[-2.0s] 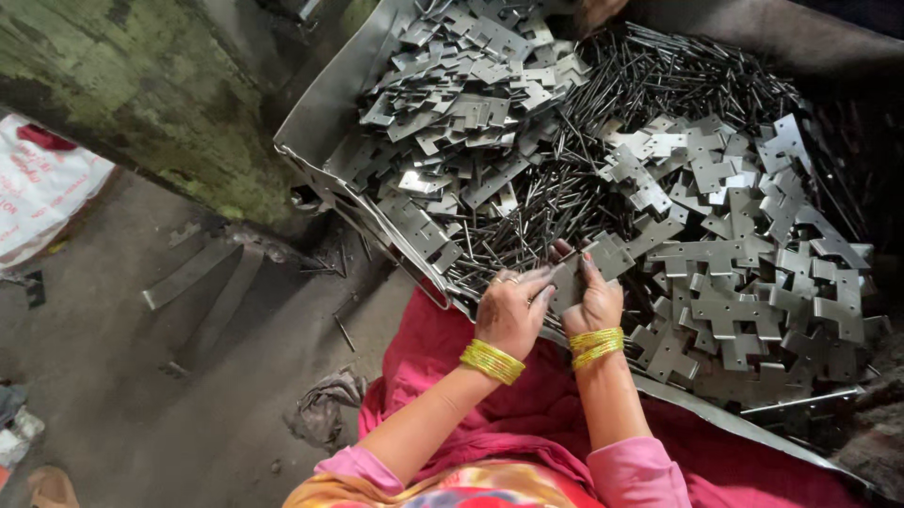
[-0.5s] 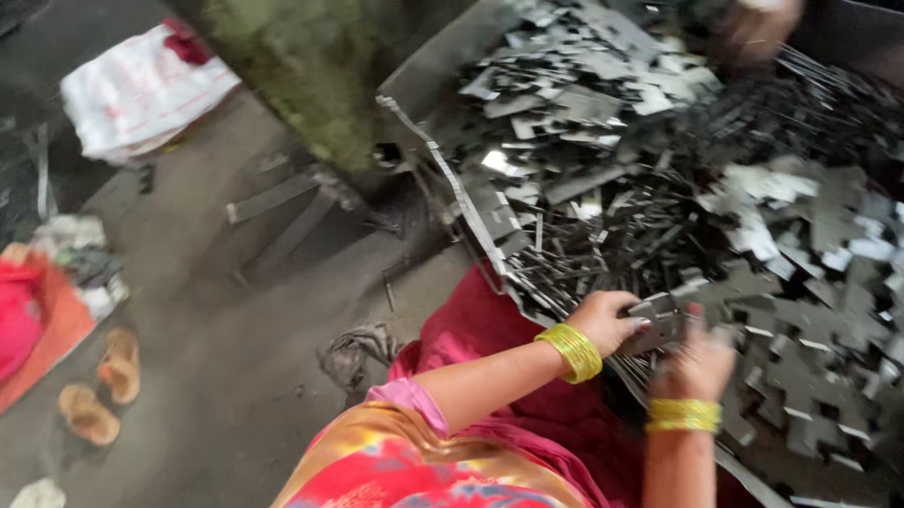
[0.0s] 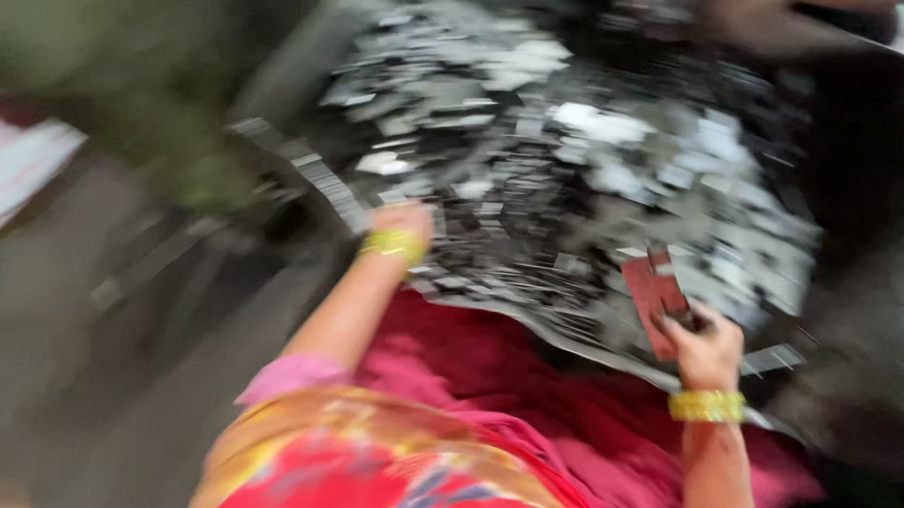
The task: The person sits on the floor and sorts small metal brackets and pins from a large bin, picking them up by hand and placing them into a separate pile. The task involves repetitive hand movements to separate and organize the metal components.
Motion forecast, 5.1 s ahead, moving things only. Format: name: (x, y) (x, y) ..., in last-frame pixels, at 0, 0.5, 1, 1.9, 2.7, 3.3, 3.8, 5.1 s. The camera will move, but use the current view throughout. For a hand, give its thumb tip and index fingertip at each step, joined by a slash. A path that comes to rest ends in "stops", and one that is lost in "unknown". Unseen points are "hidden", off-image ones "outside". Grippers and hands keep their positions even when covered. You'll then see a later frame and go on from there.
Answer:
steel hinge: (657, 301) outside hidden hidden hidden hidden hidden hidden
notched steel hinge leaf: hidden hidden (411, 183) (604, 268) (686, 337) (608, 302) (625, 300) outside
notched steel hinge leaf: hidden hidden hidden (493, 237) (493, 237) (493, 237) (493, 237) (548, 215)
left hand: (421, 222)/(415, 222) (391, 216)/(405, 206) (420, 164)/(410, 159) (530, 323)/(533, 327) (618, 220)/(622, 203) (548, 236)/(551, 236) (597, 293)/(585, 260) (534, 256)/(558, 240)
right hand: (663, 317)/(674, 308) outside (546, 292)/(530, 284) (603, 256)/(592, 239) (682, 312)/(671, 300) (603, 275)/(600, 266) (652, 284)/(626, 275) (862, 304)/(871, 303)

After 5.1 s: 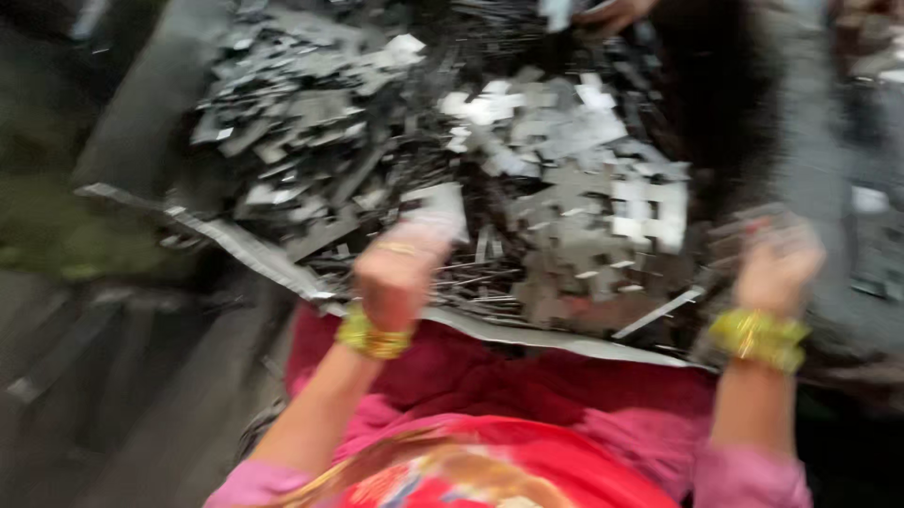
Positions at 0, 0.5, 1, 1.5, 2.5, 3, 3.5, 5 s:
notched steel hinge leaf: (436, 209) (533, 257) (606, 294) (524, 287) (490, 303) (833, 198) hidden hidden
notched steel hinge leaf: (322, 236) (322, 236) (322, 236) (322, 236) (322, 236) (346, 210) (366, 226) (550, 301)
left hand: (433, 253)/(451, 232) (385, 316)/(396, 293) (529, 226)/(527, 202) (472, 225)/(472, 218) (470, 292)/(481, 273) (370, 227)/(349, 208) (384, 246)/(371, 211) (460, 237)/(450, 229)
right hand: (762, 231)/(770, 229) (487, 218)/(495, 219) (597, 262)/(596, 256) (541, 255)/(522, 250) (516, 306)/(517, 276) (822, 222)/(879, 220) (415, 291)/(427, 226) (555, 287)/(547, 272)

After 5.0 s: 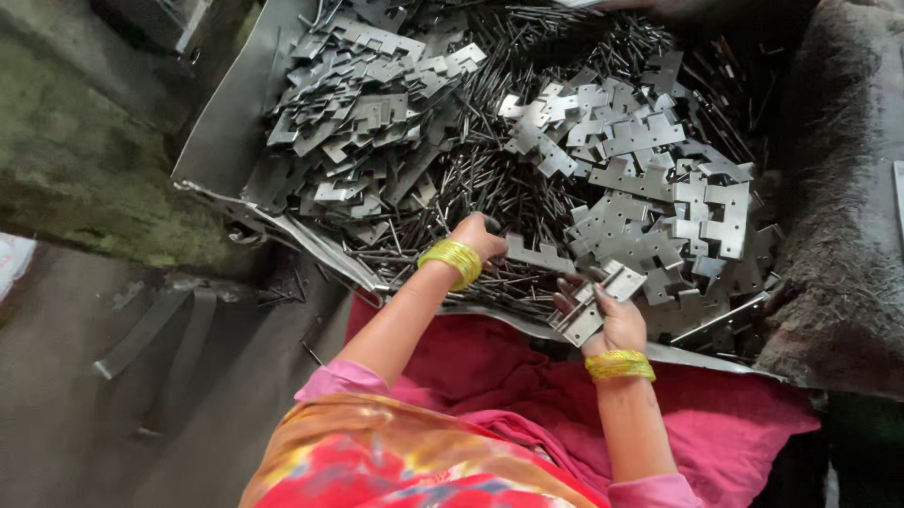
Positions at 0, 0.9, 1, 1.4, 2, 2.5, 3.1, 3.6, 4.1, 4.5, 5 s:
notched steel hinge leaf: (600, 302) (597, 295) (585, 290) (547, 285) (588, 264) outside hidden hidden hidden hidden hidden
notched steel hinge leaf: (538, 255) (540, 228) (534, 219) (543, 275) hidden hidden hidden hidden hidden hidden hidden
notched steel hinge leaf: hidden hidden hidden hidden hidden (392, 160) (515, 292) (449, 259) (669, 312) (565, 282) (559, 283)
notched steel hinge leaf: hidden hidden hidden hidden hidden hidden hidden hidden (547, 139) (504, 213) (550, 275)
left hand: (507, 237)/(497, 229) (521, 244)/(504, 226) (523, 232)/(510, 224) (530, 288)/(514, 269) (443, 181)/(429, 171) (392, 183)/(372, 128) (522, 297)/(507, 265) (462, 258)/(461, 246) (550, 167)/(561, 147) (499, 201)/(494, 177) (539, 255)/(530, 231)
right hand: (603, 289)/(595, 274) (593, 280)/(590, 264) (581, 272)/(577, 259) (558, 256)/(549, 247) (605, 290)/(606, 273) outside (547, 308)/(533, 274) (549, 226)/(553, 231) (668, 285)/(659, 274) (554, 273)/(553, 260) (572, 262)/(557, 254)

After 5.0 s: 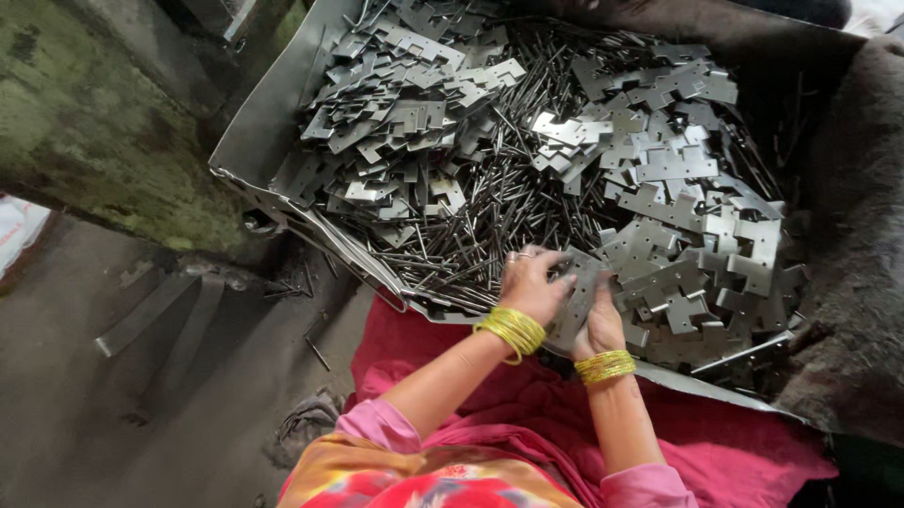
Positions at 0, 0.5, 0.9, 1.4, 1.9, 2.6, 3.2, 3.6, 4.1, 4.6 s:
notched steel hinge leaf: (576, 299) (535, 278) (545, 313) (886, 316) hidden hidden hidden hidden hidden hidden
notched steel hinge leaf: hidden hidden hidden hidden (594, 330) (426, 299) (716, 371) (640, 333) (586, 313) (565, 279)
notched steel hinge leaf: hidden hidden hidden hidden hidden hidden hidden (511, 239) (521, 242) (532, 246)
left hand: (560, 269)/(552, 245) (501, 287)/(507, 274) (523, 297)/(526, 281) (376, 202)/(372, 204) (564, 322)/(572, 323) (431, 289)/(434, 278) (609, 254)/(590, 243) (498, 221)/(483, 207) (624, 277)/(630, 267) (547, 299)/(542, 291)
right hand: (589, 279)/(574, 270) (550, 283)/(571, 240) (562, 329)/(560, 305) (869, 319)/outside (624, 301)/(610, 300) (528, 231)/(522, 223) (731, 350)/(723, 339) (639, 318)/(631, 302) (624, 275)/(584, 265) (560, 269)/(571, 254)

